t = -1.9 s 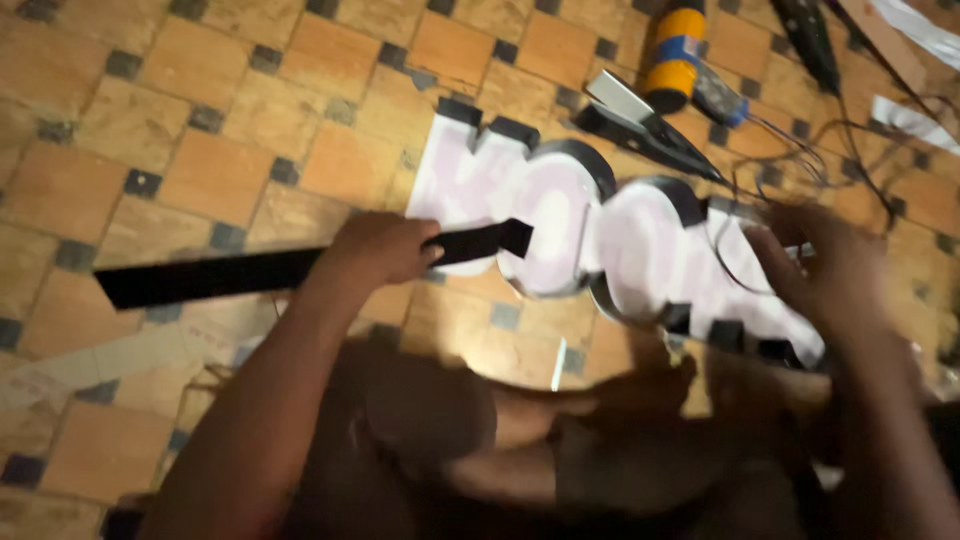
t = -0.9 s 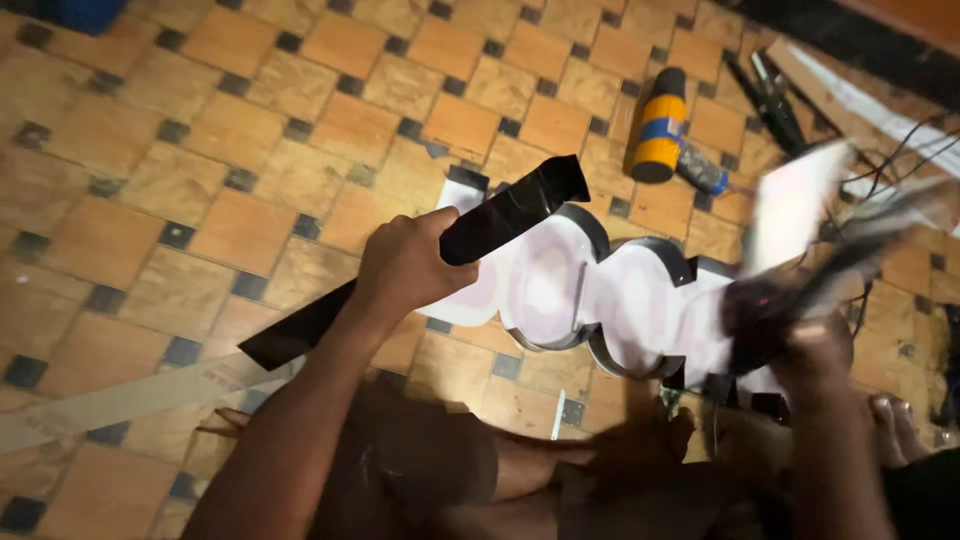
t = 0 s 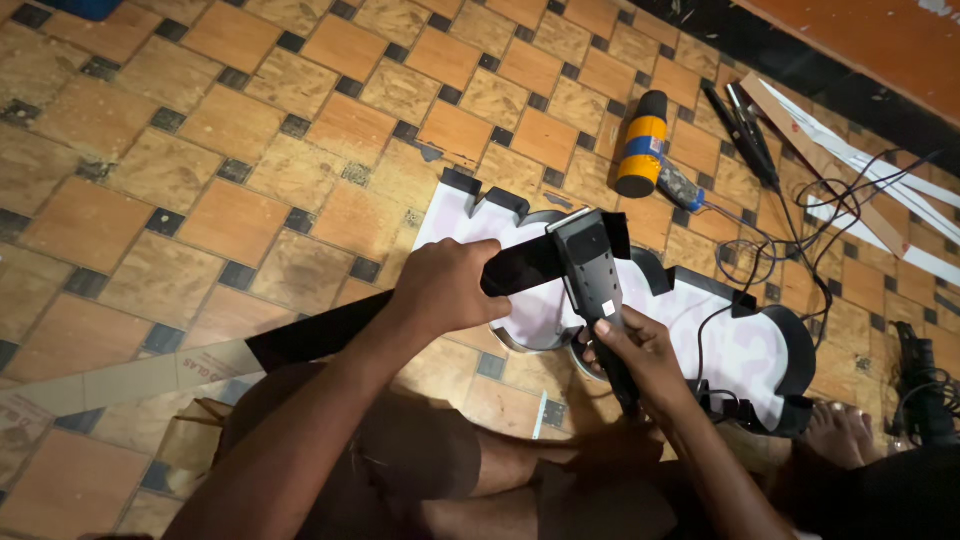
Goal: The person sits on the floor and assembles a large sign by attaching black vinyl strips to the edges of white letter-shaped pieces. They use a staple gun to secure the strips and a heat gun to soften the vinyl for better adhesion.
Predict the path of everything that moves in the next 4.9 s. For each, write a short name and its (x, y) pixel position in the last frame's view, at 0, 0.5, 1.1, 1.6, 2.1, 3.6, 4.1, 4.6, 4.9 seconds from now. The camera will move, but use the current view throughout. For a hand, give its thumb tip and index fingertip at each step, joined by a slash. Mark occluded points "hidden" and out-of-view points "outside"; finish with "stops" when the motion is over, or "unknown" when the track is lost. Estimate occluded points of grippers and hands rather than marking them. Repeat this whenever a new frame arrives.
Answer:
long black plastic strip: (442, 293) (453, 289) (446, 290) (447, 289) (436, 291) (459, 268) (463, 271) (488, 286) (469, 287)
black flat iron with wide plates: (600, 297) (606, 296) (599, 294) (597, 294) (584, 306) (601, 353) (627, 350) (638, 358) (641, 349)
left hand: (502, 300)/(489, 271) (511, 302)/(496, 273) (505, 300)/(491, 271) (504, 300)/(490, 267) (548, 196)/(547, 228) (595, 281)/(581, 303) (646, 330)/(626, 270) (635, 374)/(621, 310) (566, 340)/(548, 281)
right hand: (600, 326)/(588, 325) (598, 326)/(593, 327) (596, 326)/(589, 325) (595, 324)/(588, 325) (574, 339)/(589, 322) (564, 362)/(594, 320) (601, 372)/(636, 342) (620, 382)/(649, 345) (646, 354)/(643, 339)

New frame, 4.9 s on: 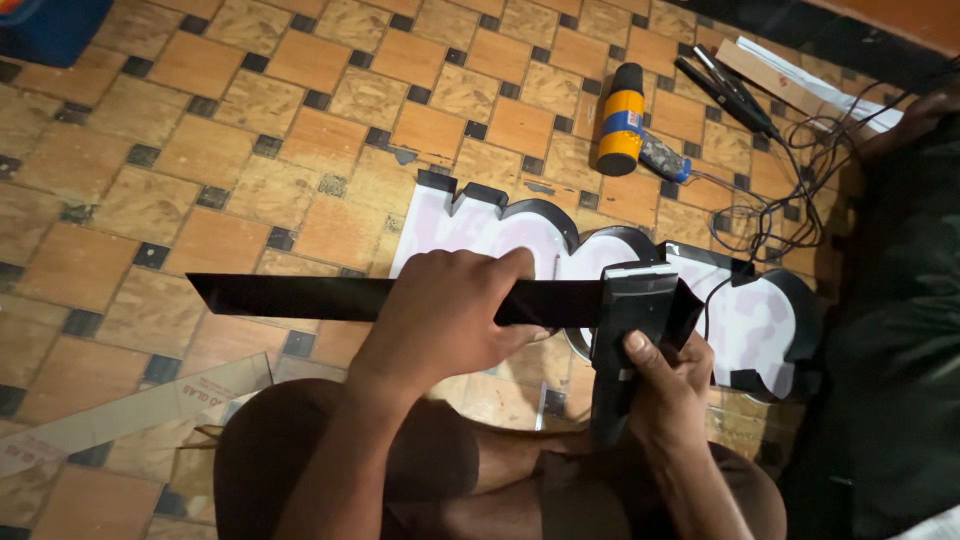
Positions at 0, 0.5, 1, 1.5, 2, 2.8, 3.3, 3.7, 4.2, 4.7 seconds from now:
long black plastic strip: (442, 300) (449, 309) (418, 311) (422, 308) (423, 306) (447, 313) (436, 332) (417, 296) (414, 324) (429, 330)
black flat iron with wide plates: (626, 342) (636, 344) (622, 329) (627, 325) (605, 348) (616, 339) (588, 338) (653, 373) (675, 382) (638, 374)
left hand: (544, 342)/(521, 285) (540, 350)/(525, 299) (542, 336)/(514, 290) (544, 331)/(518, 296) (537, 326)/(504, 289) (552, 338)/(536, 278) (613, 373)/(585, 314) (611, 408)/(631, 373) (619, 413)/(643, 383) (594, 407)/(608, 327)
right hand: (635, 344)/(634, 327) (660, 355)/(640, 321) (618, 337)/(624, 321) (616, 333)/(612, 311) (615, 341)/(602, 303) (612, 332)/(612, 313) (580, 380)/(605, 338) (608, 415)/(625, 347) (622, 425)/(635, 351) (603, 405)/(630, 343)

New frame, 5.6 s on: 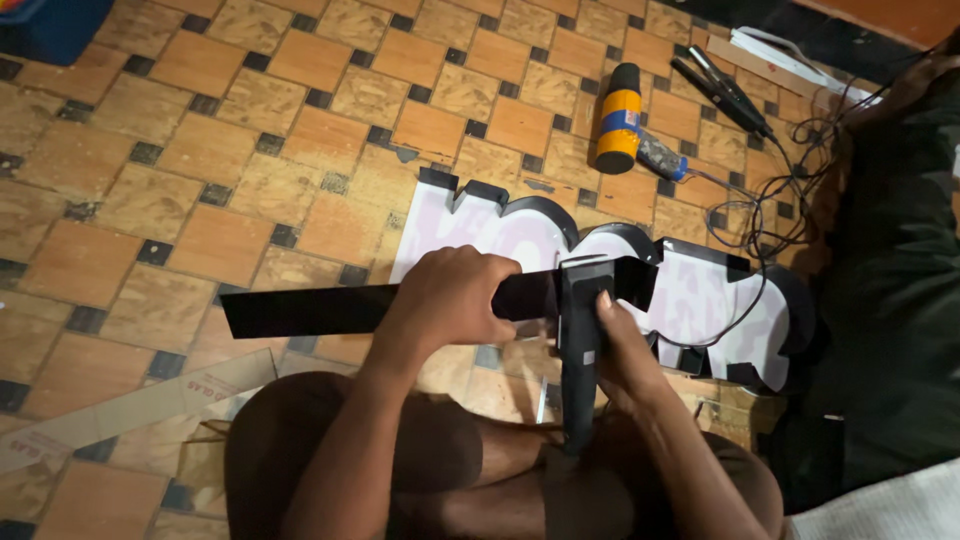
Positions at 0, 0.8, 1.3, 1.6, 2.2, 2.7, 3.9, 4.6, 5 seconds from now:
long black plastic strip: (435, 303) (421, 298) (334, 267) (338, 305) (353, 315) (336, 326) (320, 331) (317, 324) (323, 315)
black flat iron with wide plates: (582, 342) (580, 311) (624, 147) (553, 150) (542, 197) stops
thin white pen: (553, 274) (553, 274) (553, 274) (553, 274) (553, 274) (553, 274) (508, 317) (537, 301) (513, 329)
left hand: (499, 330)/(512, 278) (497, 304)/(494, 255) (397, 246)/(408, 218) (399, 296)/(407, 281) (402, 329)/(414, 317) (396, 340)/(401, 326) (399, 345)/(405, 333) (388, 347)/(402, 324) (388, 345)/(401, 324)
right hand: (602, 304)/(567, 316) (546, 352)/(559, 343) (637, 185)/(654, 150) (549, 180)/(569, 135) (500, 321)/(500, 317) (573, 294)/(586, 287) (487, 320)/(484, 310) (520, 299)/(516, 305) (493, 328)/(499, 321)

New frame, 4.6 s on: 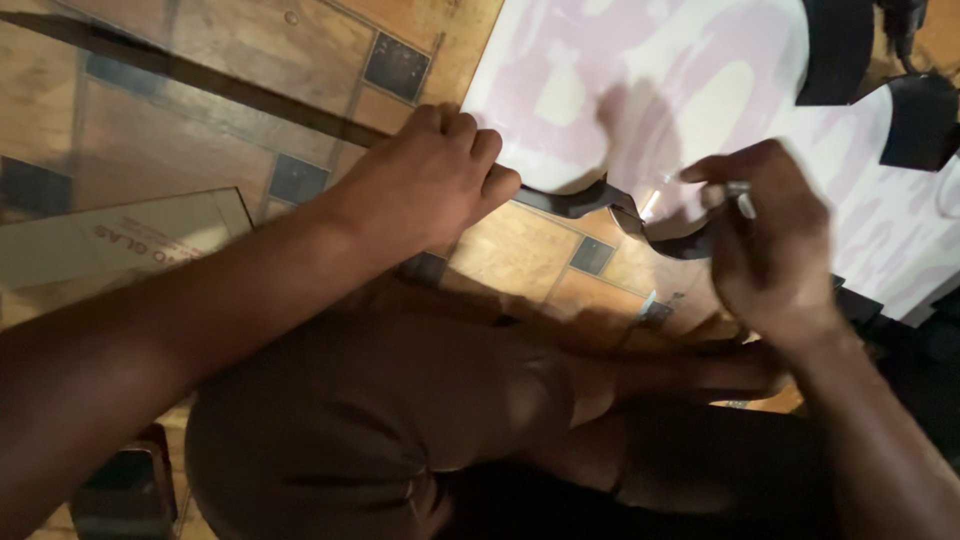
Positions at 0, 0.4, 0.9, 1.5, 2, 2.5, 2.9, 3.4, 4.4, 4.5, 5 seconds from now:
long black plastic strip: (322, 121) (334, 108) (333, 120) (318, 105) (331, 128) (343, 93) (334, 101) (332, 114) stops
thin white pen: (732, 195) (647, 207) (651, 189) (635, 234) (638, 230) (625, 233) (630, 239) (636, 248) (653, 219) (651, 219) (640, 213)
left hand: (441, 184)/(471, 155) (441, 181)/(469, 153) (438, 187)/(480, 151) (463, 178)/(478, 156) (470, 166)/(472, 162) (473, 156)/(479, 139) (470, 155)/(472, 142) (472, 168)/(475, 141) stops
right hand: (711, 190)/(700, 199) (622, 204)/(635, 192) (620, 194)/(635, 178) (645, 209)/(640, 197) (647, 205)/(645, 196) (648, 201)/(642, 204) (633, 209)/(638, 197) (599, 216)/(626, 178) (569, 215)/(591, 166) (571, 215)/(586, 173) (544, 224)/(575, 151)

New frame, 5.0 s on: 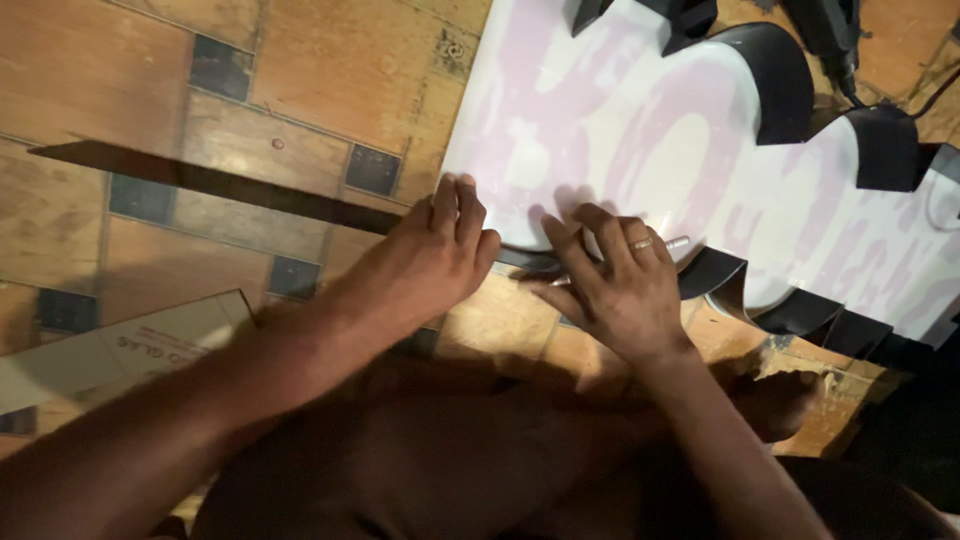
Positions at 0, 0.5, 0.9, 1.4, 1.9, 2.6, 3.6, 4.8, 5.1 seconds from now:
long black plastic strip: (330, 210) (323, 218) (321, 224) (320, 235) (346, 192) (341, 195) (339, 205) (341, 194) (349, 181)
thin white pen: (622, 261) (691, 280) (636, 298) (620, 297) (611, 286) (598, 280) (618, 288) (591, 284) (594, 264)
left hand: (456, 238)/(459, 215) (458, 247)/(454, 226) (448, 248)/(449, 226) (452, 246)/(454, 223) (439, 228)/(457, 204) (434, 214)/(444, 194) (464, 235)/(463, 208) (416, 249)/(459, 203) (423, 215)/(449, 193)
right hand: (532, 281)/(549, 213) (637, 305)/(605, 252) (604, 268)/(627, 268) (609, 253)/(623, 266) (598, 253)/(615, 252) (600, 269)/(605, 228) (588, 268)/(618, 236) (594, 280)/(597, 228) (596, 240)/(603, 222)

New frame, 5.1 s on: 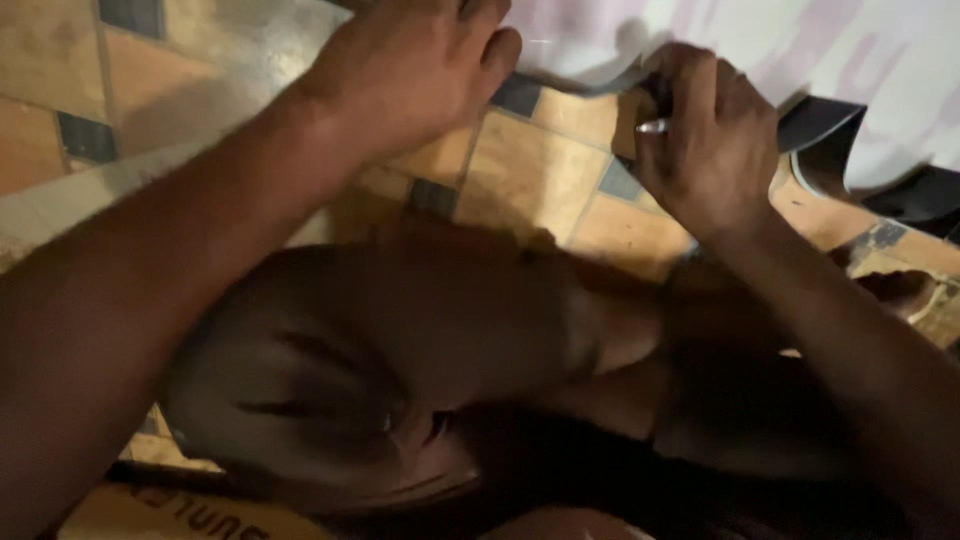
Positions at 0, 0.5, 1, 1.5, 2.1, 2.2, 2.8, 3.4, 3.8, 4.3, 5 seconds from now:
long black plastic strip: (360, 4) outside outside outside outside outside outside outside outside (547, 60) (552, 67)
thin white pen: (654, 126) (654, 122) (653, 121) (651, 121) (650, 121) (650, 121) (649, 121) (663, 114) (730, 57) (717, 69) (711, 71)
left hand: (448, 54)/(478, 23) (464, 56)/(482, 11) (468, 54)/(477, 16) (469, 54)/(475, 17) (466, 49)/(477, 16) (467, 50)/(479, 15) (471, 52)/(479, 14) (459, 28)/outside (472, 1)/outside (493, 26)/outside (492, 24)/(481, 30)
right hand: (660, 96)/(673, 65) (657, 112)/(675, 72) (658, 106)/(672, 69) (652, 97)/(668, 73) (657, 99)/(670, 76) (660, 102)/(669, 74) (665, 101)/(670, 69) (652, 78)/(667, 45) (685, 51)/(687, 24) (673, 77)/(671, 56) (670, 82)/(672, 64)

